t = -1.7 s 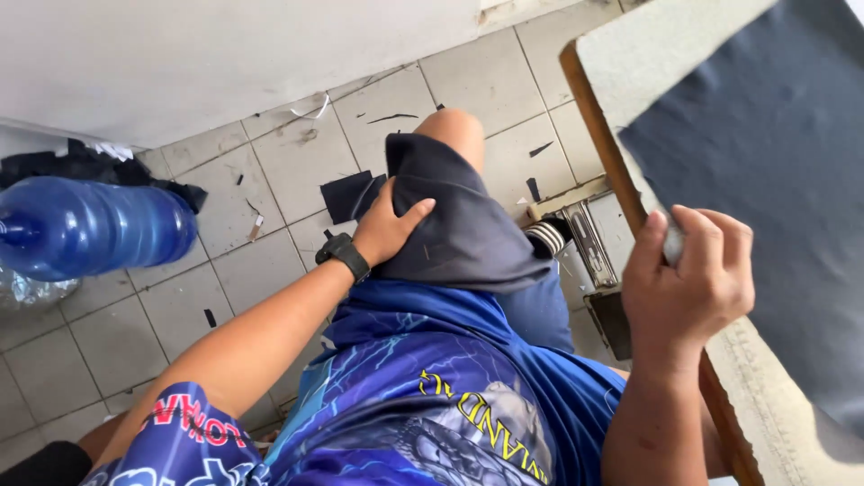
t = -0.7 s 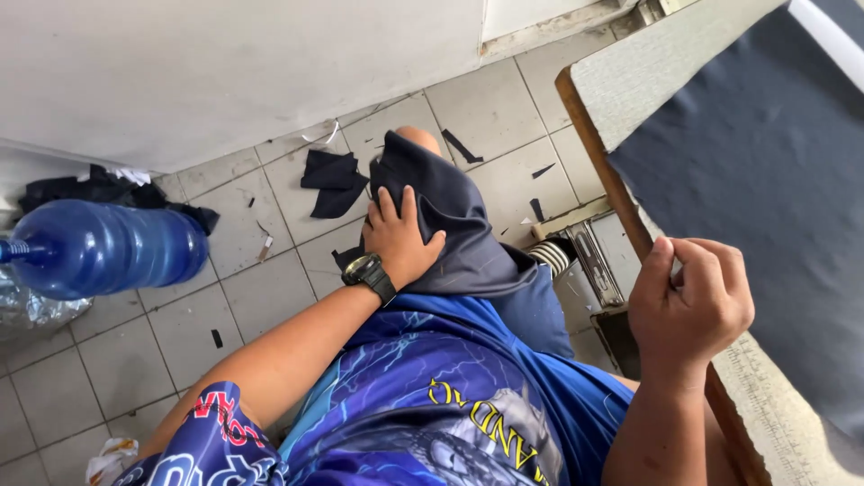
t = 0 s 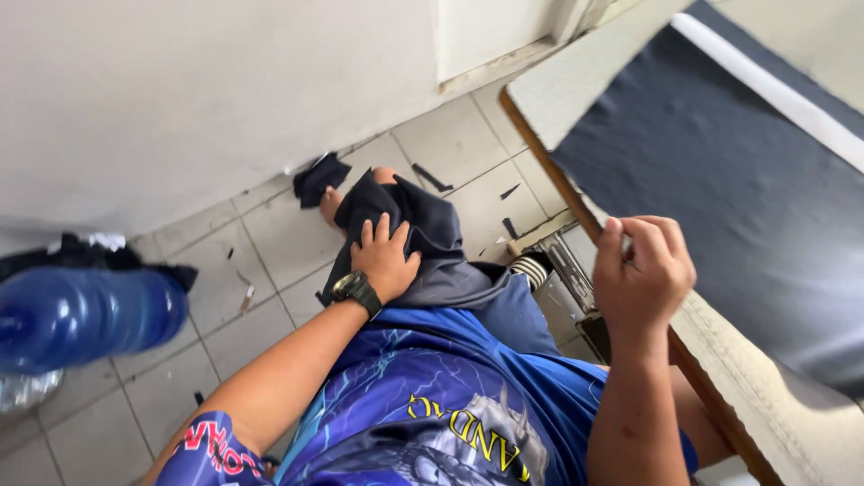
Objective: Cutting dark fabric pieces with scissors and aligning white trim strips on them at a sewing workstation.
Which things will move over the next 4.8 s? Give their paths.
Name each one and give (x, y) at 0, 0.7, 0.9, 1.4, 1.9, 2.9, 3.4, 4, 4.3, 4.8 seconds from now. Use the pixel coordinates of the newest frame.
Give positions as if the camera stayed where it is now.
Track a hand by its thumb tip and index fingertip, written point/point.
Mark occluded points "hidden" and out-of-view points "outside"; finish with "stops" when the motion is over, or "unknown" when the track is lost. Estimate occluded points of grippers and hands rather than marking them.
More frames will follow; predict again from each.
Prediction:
crumpled dark gray cloth: (419, 243) (433, 245) (406, 251) (445, 250) (508, 283) (476, 272) (366, 271) (509, 275) (551, 304) (529, 308)
left hand: (417, 255)/(403, 226) (416, 258)/(416, 223) (392, 265)/(383, 233) (430, 266)/(432, 229) (496, 291)/(504, 258) (465, 278)/(467, 243) (372, 283)/(344, 251) (510, 299)/(511, 243) (548, 311)/(557, 270) (723, 252)/(753, 223)
right hand: (619, 219)/(616, 231) (620, 220)/(617, 231) (619, 215)/(615, 226) (616, 212)/(613, 226) (621, 217)/(618, 232) (622, 224)/(618, 248) (623, 232)/(618, 252) (636, 300)/(625, 313) (608, 352)/(601, 358) (691, 345)/(679, 350)

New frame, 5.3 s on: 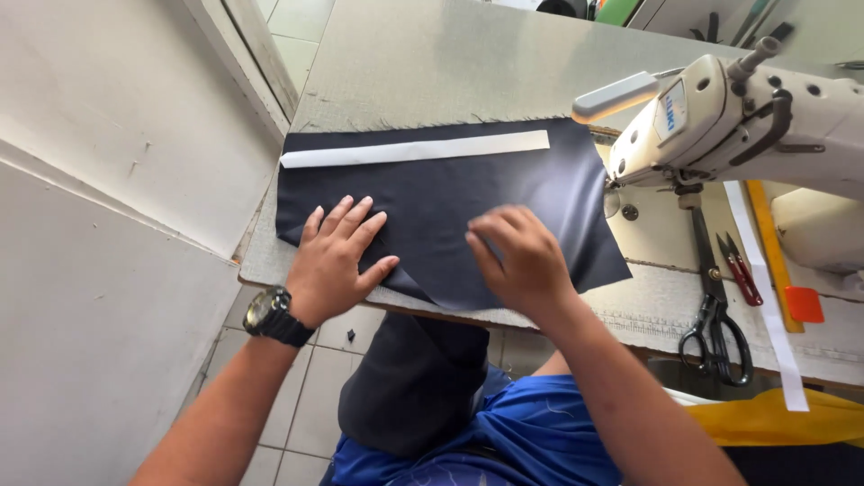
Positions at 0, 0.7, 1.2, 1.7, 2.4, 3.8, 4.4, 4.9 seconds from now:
large dark fabric panel: (445, 213) (429, 226) (425, 209) (429, 228) (433, 224) (422, 265) (439, 269) (430, 266)
white trim strip with pointed end: (416, 150) (429, 159) (753, 276) (790, 274) hidden hidden hidden hidden
left hand: (396, 261)/(383, 217) (396, 261)/(384, 220) (395, 255)/(386, 220) (386, 280)/(419, 257) (405, 322)/(425, 265) (277, 180)/(259, 196) (280, 169)/(268, 179) (277, 170)/(266, 176)
right hand: (472, 232)/(470, 228) (474, 183)/(472, 185) (806, 349)/(796, 335) (657, 298)/(667, 263) (564, 332)/(556, 318) (574, 247)/(578, 231) (576, 251)/(593, 228) (573, 252)/(592, 227)

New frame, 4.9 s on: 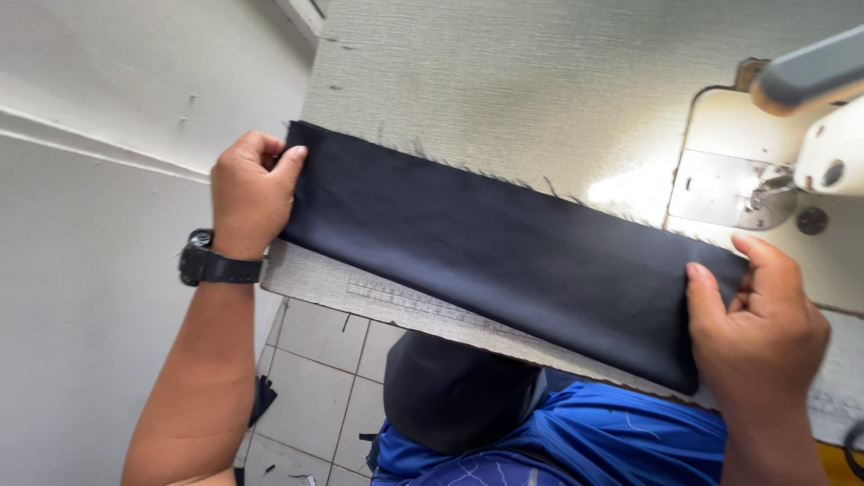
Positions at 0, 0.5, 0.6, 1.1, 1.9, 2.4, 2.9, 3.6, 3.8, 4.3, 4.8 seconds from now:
large dark fabric panel: (493, 250) (467, 182) (434, 172) (486, 197) (480, 197) (474, 203) (473, 204) (485, 214) (487, 224) stops
large black scissors: outside outside outside outside outside (620, 477) (611, 474) (613, 459) (610, 461) (593, 460) (599, 448)
left hand: (297, 150)/(285, 158) (379, 252)/(363, 224) (396, 271)/(369, 248) (515, 184)/(472, 165) (536, 240)/(496, 169) (536, 257)/(497, 186) (537, 285)/(501, 211) (546, 326)/(514, 249) (549, 336)/(517, 260) (552, 358)/(519, 273) (548, 363)/(526, 228)
right hand: (699, 273)/(742, 239) outside outside outside outside outside/(600, 444) outside/(590, 445) outside/(587, 431) outside/(585, 433) outside/(588, 428) outside/(591, 424)

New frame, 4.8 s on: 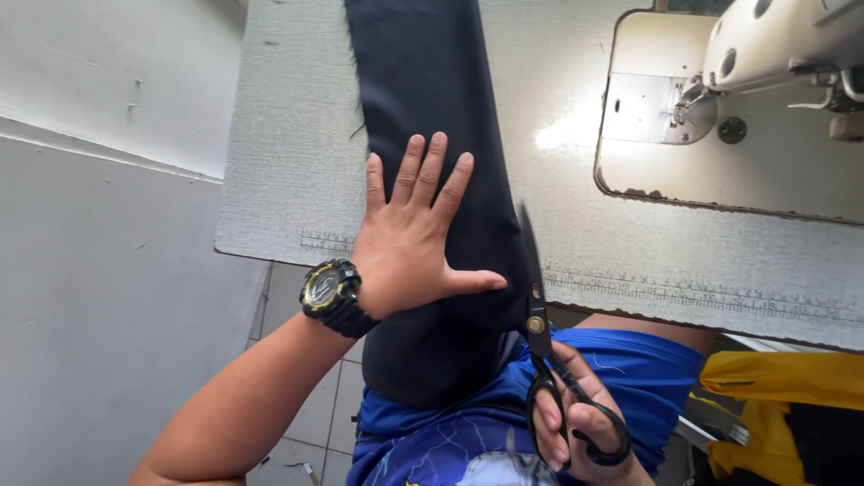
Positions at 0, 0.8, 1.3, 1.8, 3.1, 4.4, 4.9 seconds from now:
large dark fabric panel: (435, 155) (438, 165) (441, 186) (451, 204) (459, 257) (435, 244) (451, 210)
large black scissors: (540, 337) (539, 355) (539, 336) (538, 344) (537, 323) (714, 327) outside
left hand: (502, 287)/(467, 155) (483, 207)/(463, 132) (493, 249)/(474, 172) (494, 205)/(471, 130) (513, 306)/(496, 231) (491, 241)/(462, 167) (498, 158)/(463, 92)
right hand: (573, 410)/(549, 343) (573, 432)/(547, 361) (575, 415)/(549, 342) (566, 423)/(545, 353) (575, 399)/(546, 331) (676, 399)/(726, 329) (778, 293)/(809, 238)

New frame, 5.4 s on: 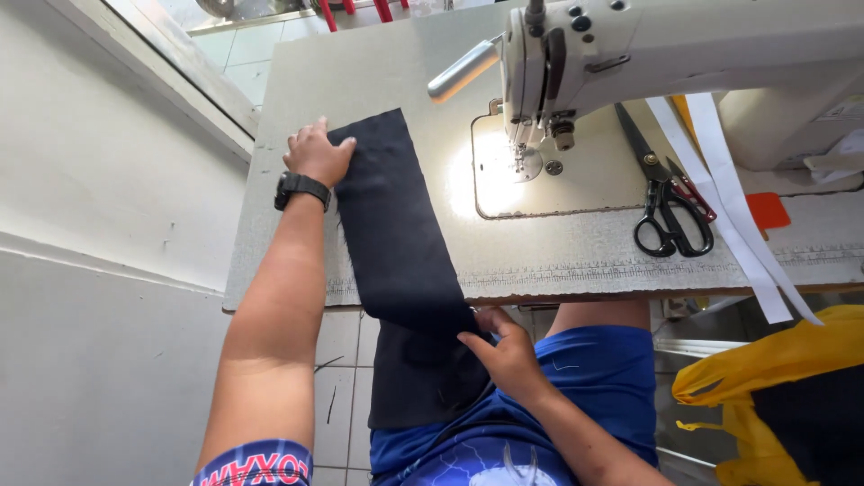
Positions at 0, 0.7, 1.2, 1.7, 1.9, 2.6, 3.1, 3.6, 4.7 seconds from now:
large dark fabric panel: (398, 227) (395, 214) (453, 249) (509, 394) (545, 485) (477, 344) (487, 287) (476, 274) (499, 279)
left hand: (351, 135)/(321, 119) (315, 109)/(291, 103) (425, 306)/(395, 263) (393, 218)/(367, 178) (429, 318)/(446, 251) (344, 300)/(335, 299) (484, 241)/(486, 235) (474, 204)/(487, 196) (499, 238)/(493, 192)
right hand: (462, 334)/(468, 320) (469, 281)/(467, 258) (484, 222)/(468, 226) unknown

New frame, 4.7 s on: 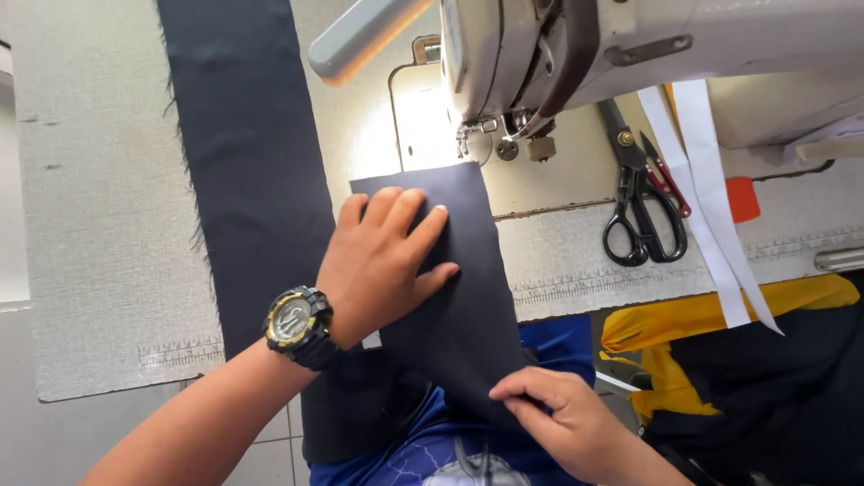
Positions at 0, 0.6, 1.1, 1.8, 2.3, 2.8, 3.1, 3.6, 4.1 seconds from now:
large dark fabric panel: (445, 290) (442, 234) (434, 234) (434, 234) (427, 252) (433, 245) (433, 244) (430, 241) (428, 237)
white trim strip with pointed end: (713, 189) (713, 189) (701, 238) (559, 292) (511, 328) (533, 335) (527, 331) (504, 308) (505, 305)
left hand: (450, 266)/(439, 209) (523, 295)/(518, 241) unknown
right hand: (507, 398)/(493, 396) (759, 255)/(760, 250) (711, 270)/(714, 272) (563, 390)/(560, 375) (522, 404)/(513, 391) (529, 387)/(525, 392) (518, 385)/(506, 365) (513, 327)/(517, 288) (506, 331)/(511, 287)

